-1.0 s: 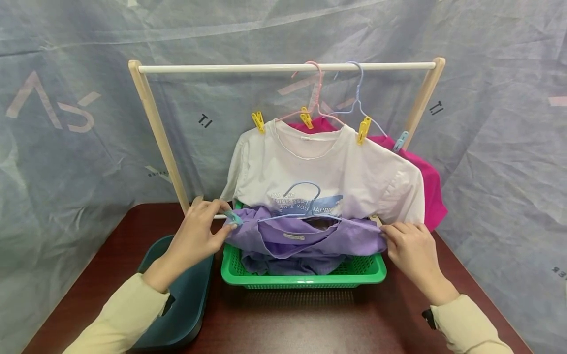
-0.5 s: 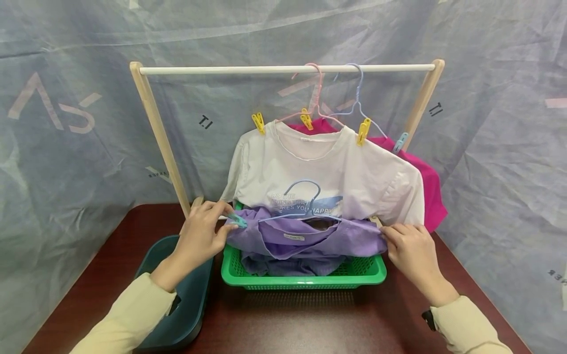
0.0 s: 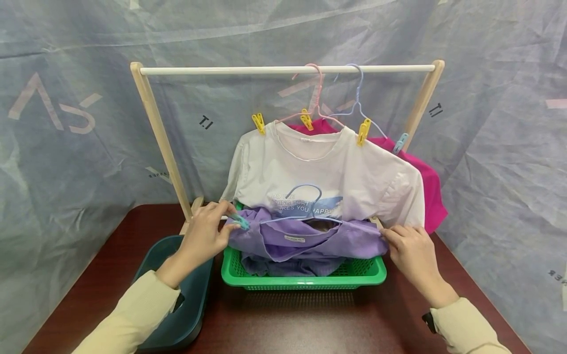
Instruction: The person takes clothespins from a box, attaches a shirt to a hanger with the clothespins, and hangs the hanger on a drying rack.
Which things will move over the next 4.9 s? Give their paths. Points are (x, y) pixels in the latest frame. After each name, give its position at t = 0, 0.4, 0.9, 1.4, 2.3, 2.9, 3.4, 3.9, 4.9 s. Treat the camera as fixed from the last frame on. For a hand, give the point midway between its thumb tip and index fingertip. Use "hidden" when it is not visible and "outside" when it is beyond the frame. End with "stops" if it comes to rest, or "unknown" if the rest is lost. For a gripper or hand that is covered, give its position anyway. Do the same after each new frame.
left hand: (238, 222) (240, 223) (243, 226) (231, 221) (187, 248) (184, 257) (186, 259) stops

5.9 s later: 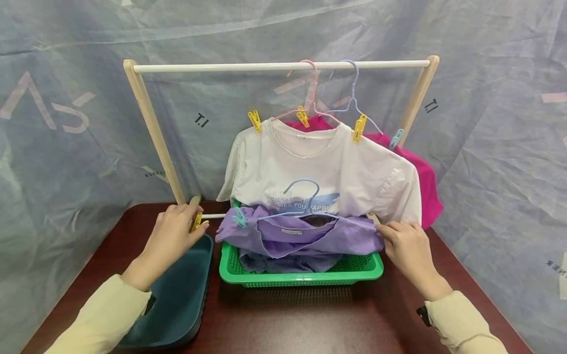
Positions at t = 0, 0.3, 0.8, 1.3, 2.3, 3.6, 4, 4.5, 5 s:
purple T-shirt: (301, 245) (301, 244) (302, 244) (303, 244) (327, 241) (283, 234) stops
yellow clothespin: (198, 221) (208, 214) (227, 212) (255, 219) (315, 237) (361, 217) stops
left hand: (204, 220) (213, 216) (230, 215) (258, 223) (317, 238) (362, 214) stops

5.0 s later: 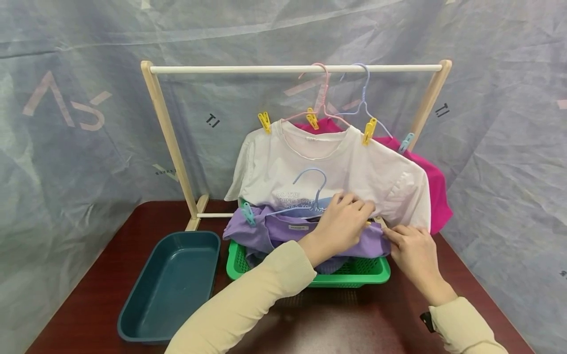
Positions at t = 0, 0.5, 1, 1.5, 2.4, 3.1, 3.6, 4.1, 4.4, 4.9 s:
purple T-shirt: (288, 234) (286, 236) (298, 241) (310, 247) (308, 246) (308, 246) (307, 242) (300, 231) (295, 220) (285, 202)
light blue wire hanger: (317, 204) (317, 203) (316, 203) (316, 203) (316, 202) (315, 202) (312, 190) (304, 166) (295, 141) (277, 102)
turquoise clothespin: (248, 213) (248, 213) (248, 213) (248, 213) (248, 213) (247, 213) (240, 205) (224, 182) (214, 163) (198, 133)
yellow clothespin: (369, 221) (365, 218) (363, 217) (363, 217) (363, 217) (362, 218) (362, 209) (358, 187) (353, 164) (335, 127)
left hand: (369, 218) (364, 219) (331, 231) (282, 221) (236, 222) (235, 226) (228, 218) (213, 197) (202, 179) (186, 149)

